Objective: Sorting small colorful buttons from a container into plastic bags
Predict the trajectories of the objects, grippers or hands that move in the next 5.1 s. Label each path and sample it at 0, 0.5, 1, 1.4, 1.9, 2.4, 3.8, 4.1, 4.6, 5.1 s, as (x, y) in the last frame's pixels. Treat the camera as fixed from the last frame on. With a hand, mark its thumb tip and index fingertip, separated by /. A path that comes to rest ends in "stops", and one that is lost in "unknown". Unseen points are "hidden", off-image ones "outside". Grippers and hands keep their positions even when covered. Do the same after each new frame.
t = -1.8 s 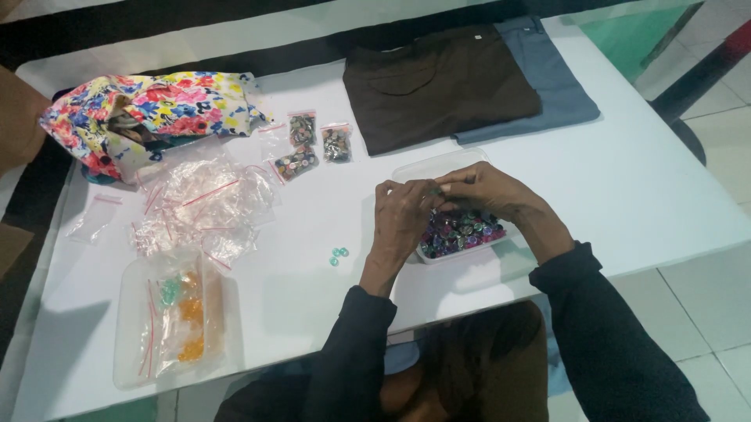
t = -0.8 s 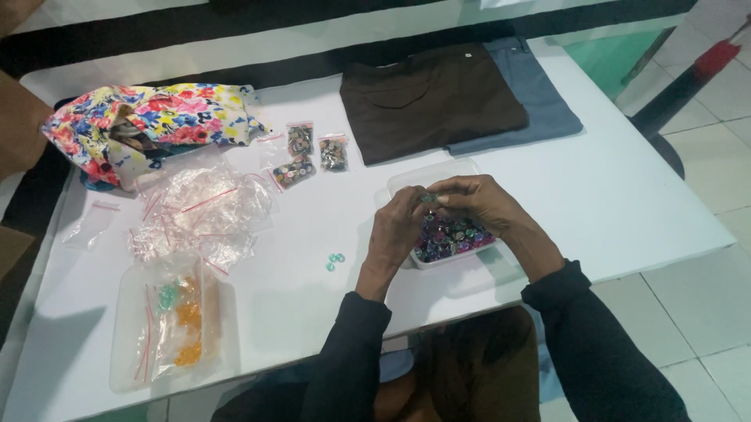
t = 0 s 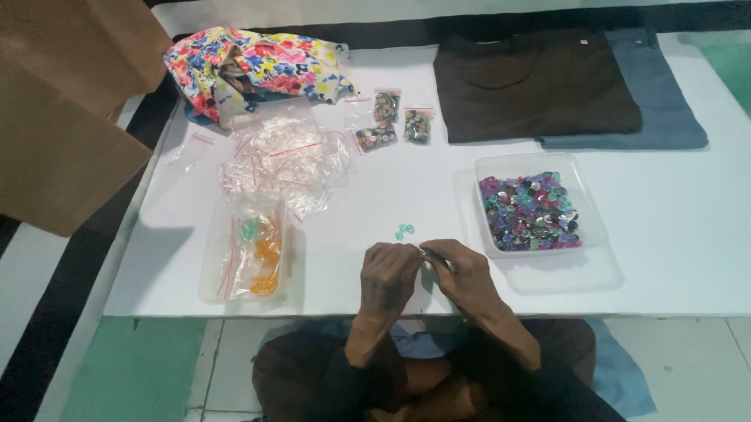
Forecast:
left hand: (420, 254)/(419, 254) (401, 252)/(403, 243) (401, 239)/(406, 221) (401, 238)/(396, 219) (516, 198)/(526, 194) (512, 200)/(522, 194) (414, 250)/(412, 244) (404, 247)/(399, 231) (406, 247)/(397, 223) (342, 254)/(342, 240)
right hand: (425, 254)/(422, 248) (409, 246)/(408, 236) (408, 238)/(406, 221) (451, 242)/(449, 236) (535, 199)/(527, 184) (527, 192)/(524, 190) (439, 266)/(433, 258) (413, 246)/(415, 236) (409, 246)/(410, 223) (377, 252)/(366, 237)

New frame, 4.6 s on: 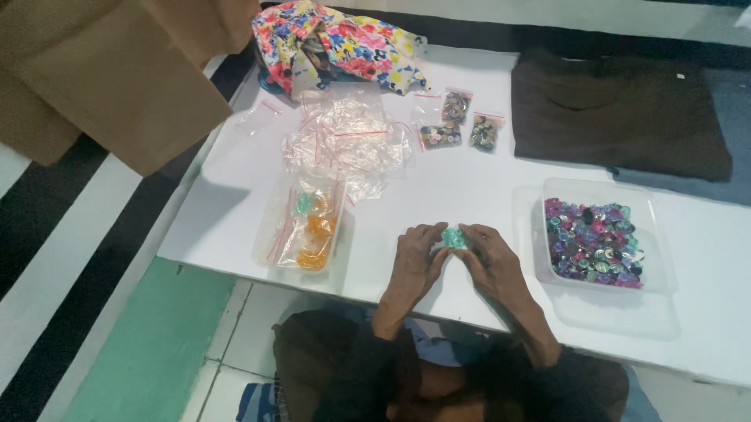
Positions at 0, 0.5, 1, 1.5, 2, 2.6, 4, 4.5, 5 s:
small clear zip bag with red seal: hidden hidden (362, 186) (372, 200) (428, 235) (461, 244) (494, 295) (475, 287) (415, 251)
left hand: (452, 250)/(448, 225) (387, 244)/(390, 230) (370, 246)/(380, 231) (373, 222)/(368, 209) (439, 251)/(408, 213) (475, 257)/(473, 257) (472, 321)/(492, 314) (445, 296)/(458, 298) (410, 256)/(417, 248)
right hand: (456, 250)/(461, 227) (424, 249)/(417, 232) (359, 197)/(360, 192) (395, 208)/(389, 199) (447, 251)/(447, 251) (470, 270)/(471, 265) (528, 320)/(503, 296) (505, 298)/(490, 290) (474, 244)/(466, 228)

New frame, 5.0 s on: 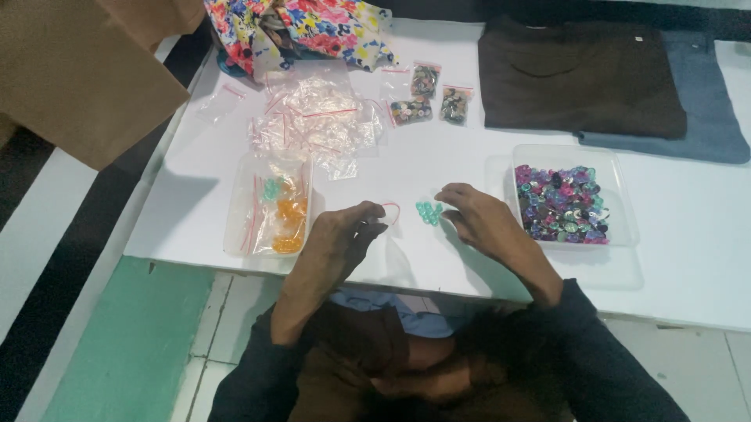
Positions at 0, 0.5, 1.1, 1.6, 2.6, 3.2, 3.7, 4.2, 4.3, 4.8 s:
small clear zip bag with red seal: (386, 223) (403, 217) (398, 210) (400, 211) (393, 213) (394, 215) (398, 215) (390, 214) (391, 212) (399, 211)
bunch of teal buttons: (429, 212) (429, 212) (429, 212) (422, 211) (419, 211) (418, 206) (400, 206) (384, 225) (385, 224) (391, 225)
left hand: (381, 228)/(387, 220) (399, 220)/(397, 212) (393, 211)/(394, 200) (395, 210)/(393, 199) (389, 214)/(384, 201) (391, 216)/(386, 202) (401, 218)/(392, 201) (390, 214)/(378, 192) (391, 214)/(379, 194) (399, 209)/(387, 191)
right hand: (445, 213)/(437, 198) (444, 215)/(441, 210) (455, 210)/(449, 198) (433, 225)/(428, 214) (453, 225)/(450, 215) (420, 221)/(422, 218) (411, 205)/(405, 196) (418, 210)/(421, 190) (415, 214)/(413, 204) (428, 195)/(429, 183)

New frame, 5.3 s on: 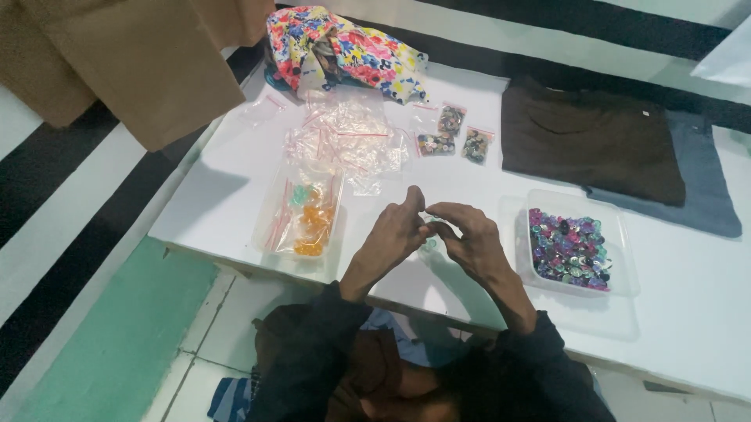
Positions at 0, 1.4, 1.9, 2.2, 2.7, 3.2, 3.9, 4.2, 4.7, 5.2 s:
small clear zip bag with red seal: (428, 234) (432, 250) (426, 234) (415, 229) (303, 195) (305, 196) stops
bunch of teal buttons: (428, 245) (432, 262) (424, 251) (401, 245) (345, 212) (301, 187) (302, 195) (302, 199) (303, 205) (303, 205)
left hand: (444, 228)/(425, 211) (439, 237)/(432, 225) (428, 242)/(424, 218) (403, 225)/(408, 213) (296, 192)/(307, 189) (295, 206)/(298, 207) (310, 200)/(312, 200) (351, 189)/(353, 187) (518, 258)/(524, 252) (543, 238)/(564, 236)
right hand: (432, 225)/(427, 211) (445, 234)/(437, 228) (446, 218)/(439, 215) (438, 222)/(444, 204) (314, 239)/(311, 220) (312, 234)/(312, 221) (312, 235)/(317, 214) (352, 229)/(357, 212) (557, 243)/(554, 240) (591, 247)/(577, 239)

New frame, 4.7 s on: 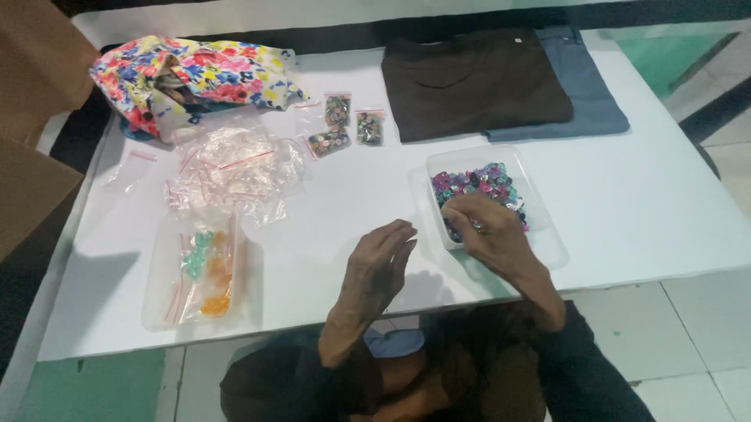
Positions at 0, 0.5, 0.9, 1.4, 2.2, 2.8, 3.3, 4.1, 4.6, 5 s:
left hand: (413, 242)/(417, 233) (449, 202)/(466, 193) (452, 197)/(465, 181) (454, 204)/(470, 183) (474, 200)/(480, 177) (461, 190)/(465, 182) (462, 192)/(464, 186) (450, 184)/(452, 177) stops
right hand: (445, 211)/(443, 209) (485, 199)/(474, 194) (465, 198)/(465, 199) (490, 211)/(482, 210) (482, 184)/(477, 183) (482, 212)/(479, 208) (504, 195)/(494, 193) (470, 200)/(465, 189) (484, 173)/(469, 174) (456, 175)/(452, 178)

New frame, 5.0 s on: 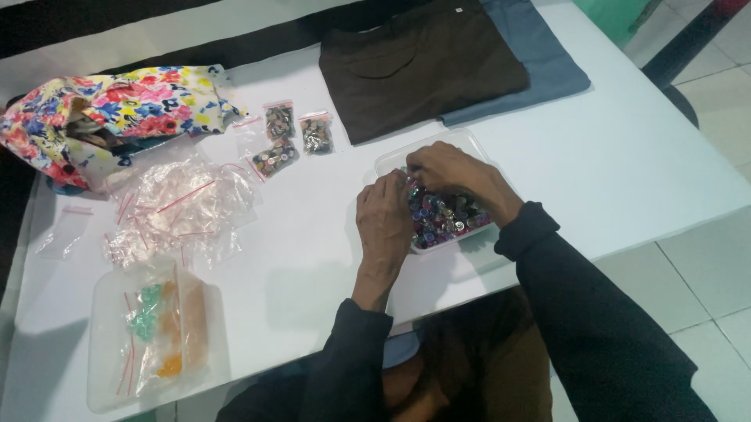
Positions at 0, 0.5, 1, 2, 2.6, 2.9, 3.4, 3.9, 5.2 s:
bunch of teal buttons: hidden hidden hidden hidden (418, 180) (401, 185) (320, 261) (319, 263) (328, 264)
left hand: (406, 187)/(405, 180) (406, 187)/(405, 181) (407, 185)/(405, 180) (412, 188)/(414, 180) (419, 188)/(417, 181) (409, 189)/(404, 181) (325, 268)/(320, 258) (324, 275)/(313, 254) (307, 271)/(304, 254)
right hand: (414, 175)/(412, 178) (467, 174)/(457, 176) (429, 183)/(422, 179) (428, 182)/(426, 179) (424, 183)/(416, 175) (410, 183)/(399, 176) (324, 262)/(322, 257) (320, 274)/(317, 250) (342, 278)/(343, 248)

